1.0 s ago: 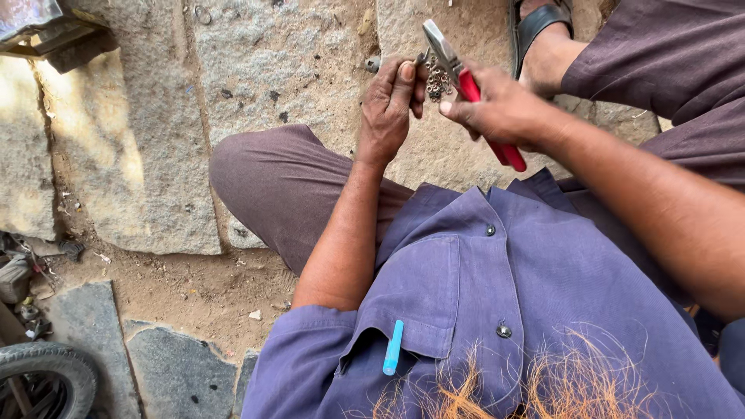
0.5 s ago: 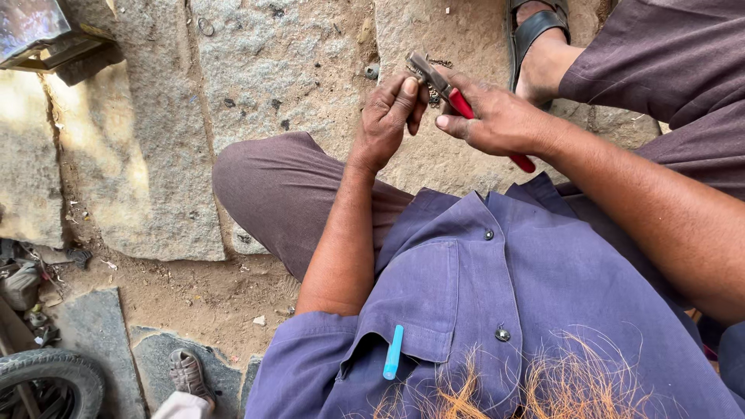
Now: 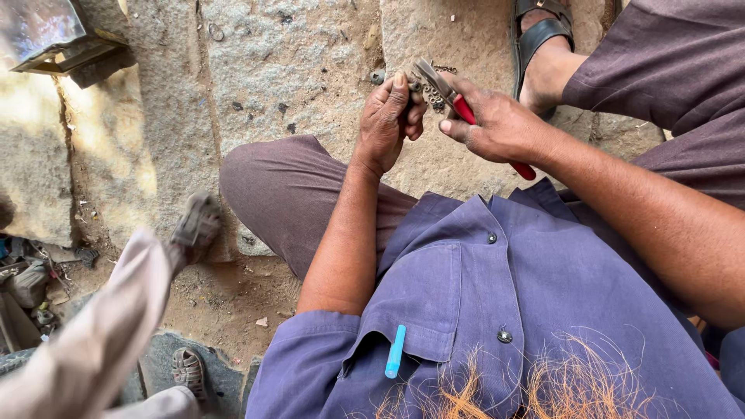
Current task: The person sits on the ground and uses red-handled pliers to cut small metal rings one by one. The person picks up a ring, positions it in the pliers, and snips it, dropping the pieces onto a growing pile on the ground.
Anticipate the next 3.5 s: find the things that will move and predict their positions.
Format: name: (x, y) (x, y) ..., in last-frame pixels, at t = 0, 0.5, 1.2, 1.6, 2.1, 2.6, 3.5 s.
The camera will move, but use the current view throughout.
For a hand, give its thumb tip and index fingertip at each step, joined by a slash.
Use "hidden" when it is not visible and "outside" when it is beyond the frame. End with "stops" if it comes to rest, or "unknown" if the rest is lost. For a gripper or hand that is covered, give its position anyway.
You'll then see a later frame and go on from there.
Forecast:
red-handled pliers: (460, 106) (466, 108) (457, 104) (468, 135) (471, 160) (470, 53) outside
small metal piece: (412, 83) (414, 83) (418, 85) (365, 48) hidden hidden hidden
left hand: (397, 77)/(413, 99) (399, 73)/(412, 99) (407, 74)/(422, 100) (357, 59)/(359, 48) (252, 33)/(254, 23) (291, 30)/(294, 31) (269, 42)/(291, 59)
right hand: (442, 130)/(441, 77) (451, 130)/(451, 89) (449, 121)/(450, 74) (477, 156)/(477, 141) (482, 182)/(461, 148) (469, 79)/(475, 42) outside

